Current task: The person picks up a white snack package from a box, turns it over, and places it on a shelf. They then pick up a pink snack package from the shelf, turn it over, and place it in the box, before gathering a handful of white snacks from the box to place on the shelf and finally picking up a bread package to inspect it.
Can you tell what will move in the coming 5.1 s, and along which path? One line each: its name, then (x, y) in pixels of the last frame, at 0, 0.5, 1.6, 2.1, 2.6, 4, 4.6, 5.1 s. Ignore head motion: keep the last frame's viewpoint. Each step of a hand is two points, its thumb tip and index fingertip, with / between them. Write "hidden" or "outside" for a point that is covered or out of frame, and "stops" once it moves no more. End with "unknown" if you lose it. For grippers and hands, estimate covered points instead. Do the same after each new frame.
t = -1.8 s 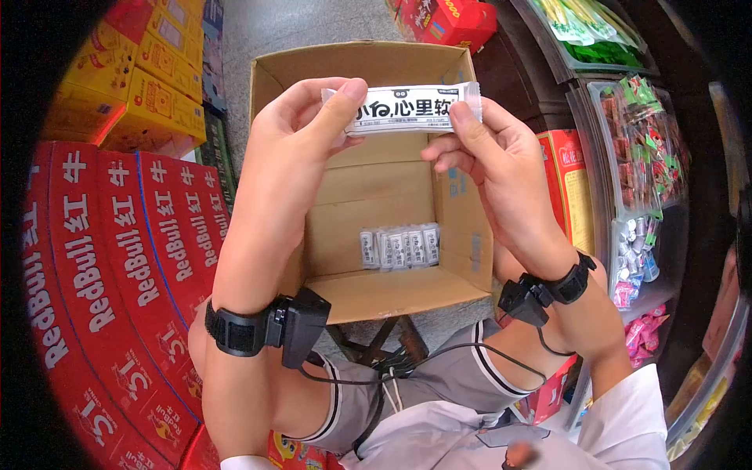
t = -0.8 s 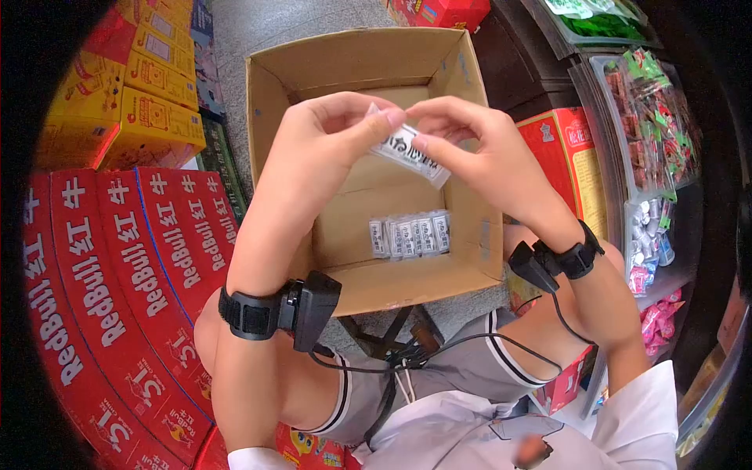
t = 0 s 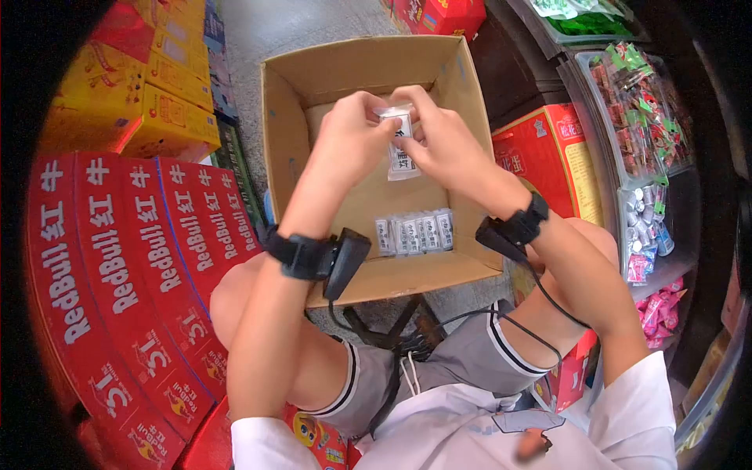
white snack package: (401, 142) (383, 203) hidden hidden hidden hidden hidden hidden
left hand: (395, 120)/(381, 112) (380, 188)/(379, 182) (388, 172)/(394, 178) (713, 284)/(716, 258) unknown
right hand: (401, 135)/(398, 101) (379, 198)/(385, 184) (382, 197)/(386, 194) (702, 294)/(721, 276) unknown

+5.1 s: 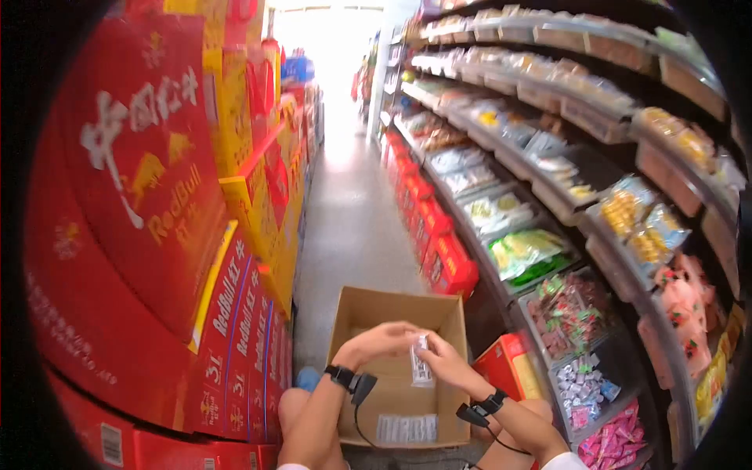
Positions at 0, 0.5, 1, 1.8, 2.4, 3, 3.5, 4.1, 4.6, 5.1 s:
white snack package: (421, 361) (431, 342) (429, 330) (439, 324) (426, 325) (424, 325) (429, 327) (433, 338) (421, 367) (391, 413)
left hand: (417, 340)/(420, 338) (425, 330)/(427, 334) (409, 315)/(414, 318) (413, 318)/(418, 311) (401, 313)/(405, 310) (401, 312)/(406, 314) (406, 316)/(413, 313) (414, 325)/(421, 323) (418, 355)/(414, 348) (392, 402)/(394, 402)
right hand: (418, 349)/(416, 332) (428, 346)/(431, 333) (437, 334)/(436, 328) (446, 329)/(446, 320) (440, 321)/(438, 317) (448, 316)/(437, 318) (450, 326)/(442, 322) (438, 341)/(438, 334) (421, 360)/(422, 350) (396, 405)/(392, 397)

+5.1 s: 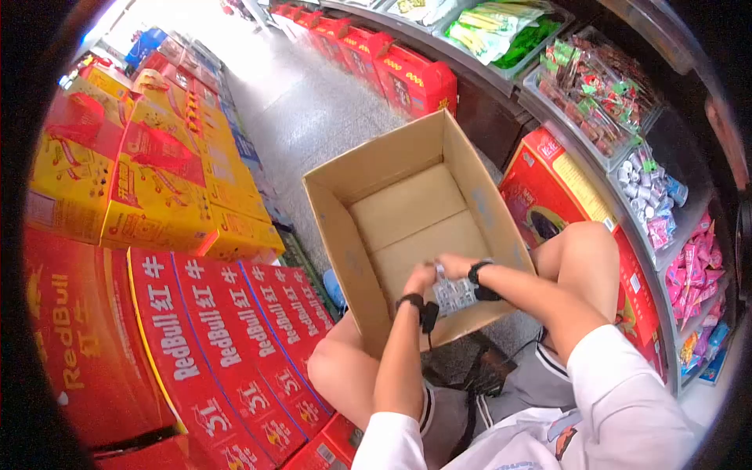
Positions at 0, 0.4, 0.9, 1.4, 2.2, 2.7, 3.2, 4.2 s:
left hand: (437, 268)/(439, 266) (444, 289)/(445, 275) (440, 257)/(442, 257) (593, 217)/(592, 176) unknown
right hand: (441, 272)/(433, 264) (445, 280)/(440, 278) (437, 262)/(436, 261) (570, 208)/(570, 197) unknown

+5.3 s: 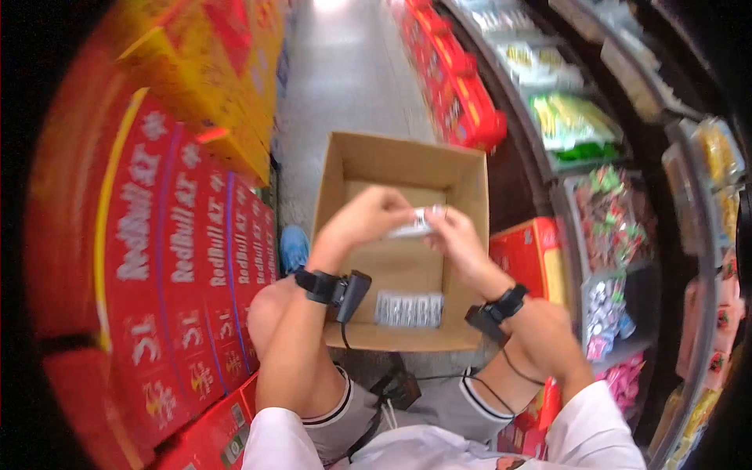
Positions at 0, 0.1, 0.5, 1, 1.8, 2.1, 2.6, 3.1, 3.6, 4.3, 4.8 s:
white snack package: (414, 223) (418, 210) (426, 215) (437, 235) (447, 230) (446, 238) (439, 251) (436, 248) (444, 230) (445, 238) (453, 246)
left hand: (414, 216)/(406, 219) (418, 204)/(413, 206) (421, 198)/(419, 206) (434, 217)/(431, 224) (441, 223)/(434, 215) (443, 225)/(434, 220) (444, 217)/(442, 223) (446, 212)/(445, 219) (439, 201)/(437, 202) (444, 212)/(441, 210) (449, 220)/(444, 223)
right hand: (428, 213)/(422, 217) (437, 197)/(432, 204) (450, 210)/(446, 216) (444, 245)/(444, 229) (462, 211)/(459, 203) (450, 238)/(449, 224) (440, 253)/(440, 240) (435, 238)/(434, 244) (447, 218)/(444, 224) (453, 224)/(447, 234) (459, 228)/(453, 237)

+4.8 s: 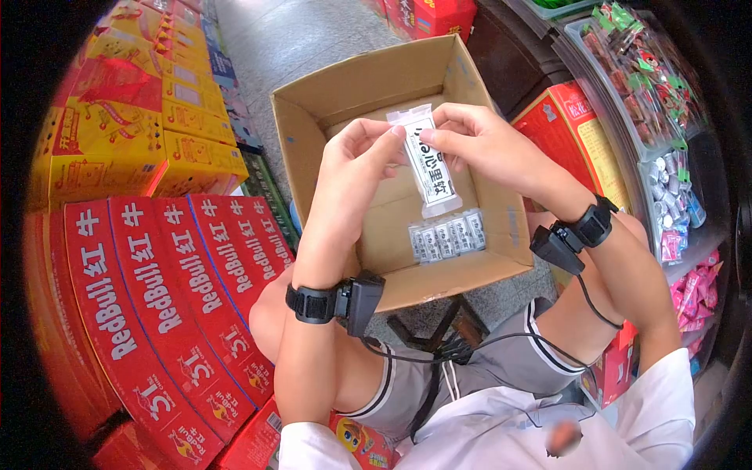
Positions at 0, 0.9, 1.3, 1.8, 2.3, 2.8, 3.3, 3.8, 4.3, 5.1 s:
white snack package: (428, 161) (444, 175) (437, 175) (444, 175) hidden hidden hidden hidden hidden hidden
left hand: (402, 128)/(404, 134) (412, 142)/(412, 153) (409, 145)/(404, 148) (422, 155)/(408, 148) (456, 182)/(455, 193) (443, 212)/(450, 221) (446, 212)/(451, 224) (576, 194)/(582, 152) unknown
right hand: (423, 133)/(427, 148) (409, 127)/(409, 132) (406, 129)/(408, 132) (416, 140)/(423, 136) (445, 189)/(447, 184) (442, 223)/(445, 220) (448, 211)/(449, 210) (564, 186)/(559, 180) unknown

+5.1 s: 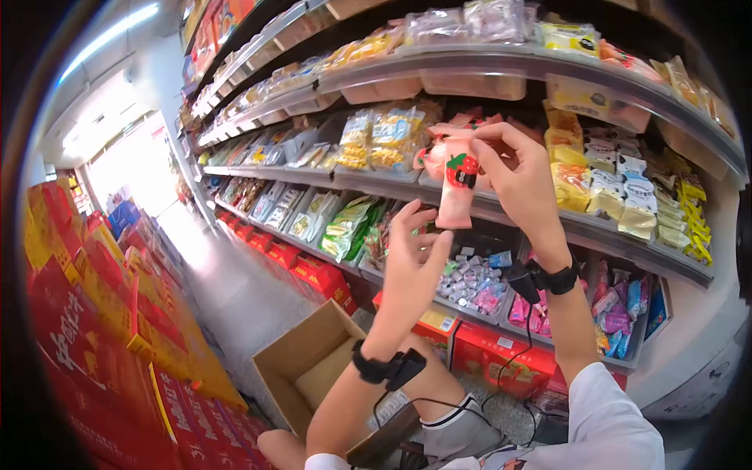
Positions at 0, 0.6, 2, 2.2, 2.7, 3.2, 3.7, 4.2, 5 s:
pink strawberry snack package: (458, 179) (275, 323) (288, 331) (288, 329) (284, 335) (281, 343) (292, 345) (336, 365) (386, 384)
left hand: (448, 236)/(420, 204) (259, 340)/(264, 333) (269, 342)/(274, 339) (268, 341)/(273, 337) (264, 342)/(270, 340) (269, 345)/(268, 344) (282, 339)/(279, 337) (330, 363)/(327, 364) (381, 374)/(381, 376)
right hand: (476, 144)/(474, 144) (285, 299)/(286, 302) (305, 318)/(306, 318) (305, 317)/(305, 316) (301, 320)/(301, 319) (296, 334)/(296, 332) (299, 351)/(300, 348) (324, 357)/(324, 353) (336, 362)/(332, 354)

